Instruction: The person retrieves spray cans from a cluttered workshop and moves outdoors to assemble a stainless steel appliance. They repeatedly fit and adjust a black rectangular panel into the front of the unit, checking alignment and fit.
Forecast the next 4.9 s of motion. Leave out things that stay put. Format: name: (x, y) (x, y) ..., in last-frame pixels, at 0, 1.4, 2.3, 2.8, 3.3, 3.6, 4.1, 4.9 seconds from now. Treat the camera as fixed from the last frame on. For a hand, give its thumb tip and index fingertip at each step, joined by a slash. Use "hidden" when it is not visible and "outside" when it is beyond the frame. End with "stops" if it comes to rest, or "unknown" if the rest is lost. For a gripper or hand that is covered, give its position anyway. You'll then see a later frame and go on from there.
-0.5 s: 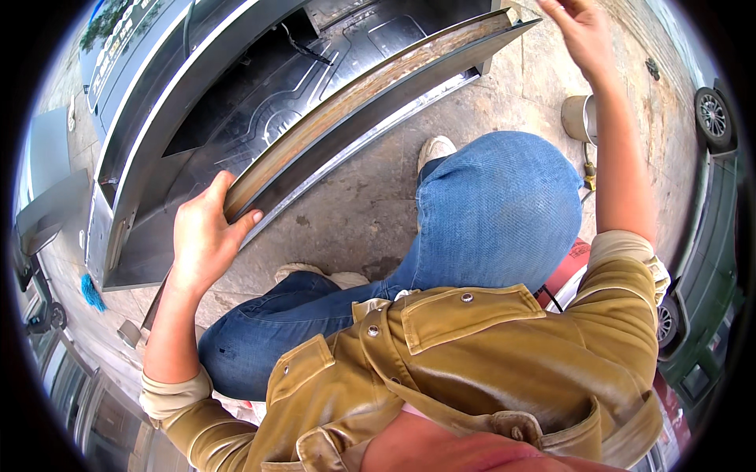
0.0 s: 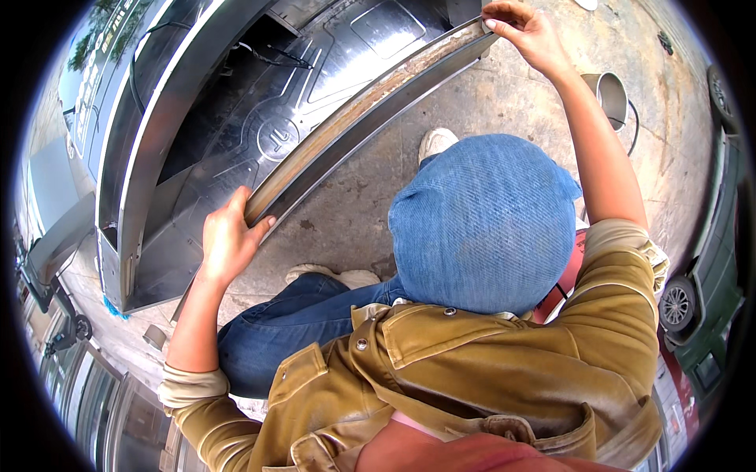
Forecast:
black rectangular metal panel: (364, 124) (363, 110) (300, 156) (303, 155) (289, 167) (290, 165) (285, 176) (294, 188)
left hand: (270, 220)/(250, 202) (274, 202)/(256, 172) (274, 174)/(275, 150) (274, 160)/(280, 138) (258, 154)/(242, 155) (258, 161)/(243, 155) (246, 185)/(240, 158) (241, 179)/(231, 155)
right hand: (488, 25)/(484, 13) (483, 11)/outside (398, 38)/(385, 16) (360, 50)/(357, 22) (357, 50)/(365, 25) (367, 48)/(368, 23) (344, 90)/(330, 69) (357, 80)/(351, 57)

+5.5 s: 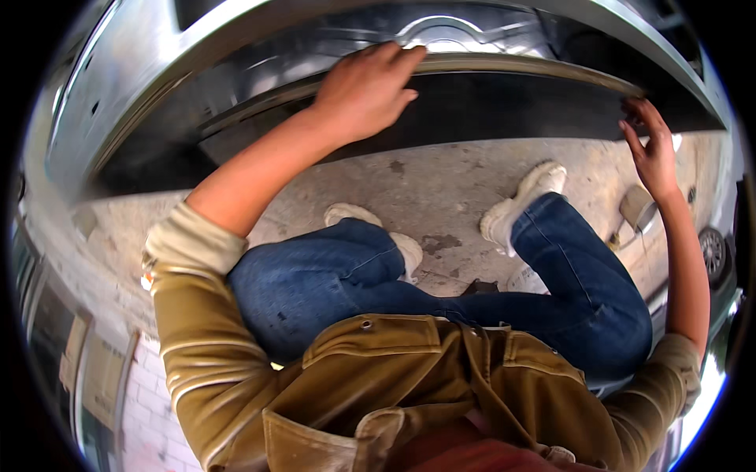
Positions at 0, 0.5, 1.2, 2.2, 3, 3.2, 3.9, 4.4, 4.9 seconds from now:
black rectangular metal panel: (439, 106) (504, 112) (504, 97) (509, 106) (494, 91) (504, 96) (440, 109) (346, 121) (338, 118)
left hand: (410, 92)/(423, 50) (396, 86)/(415, 46) (390, 87)/(406, 44) (399, 101)/(410, 53) (398, 82)/(393, 38) (407, 89)/(402, 42) (432, 105)/(420, 68) (450, 90)/(448, 73) (468, 112)/(472, 99)
right hand: (627, 123)/(628, 103) (595, 207)/(599, 203) (576, 179)/(579, 178) (579, 179)/(579, 178) (577, 152)/(574, 153) (585, 144)/(582, 147) (438, 70)/(433, 72) (225, 118)/(228, 115) (216, 135)/(221, 134)

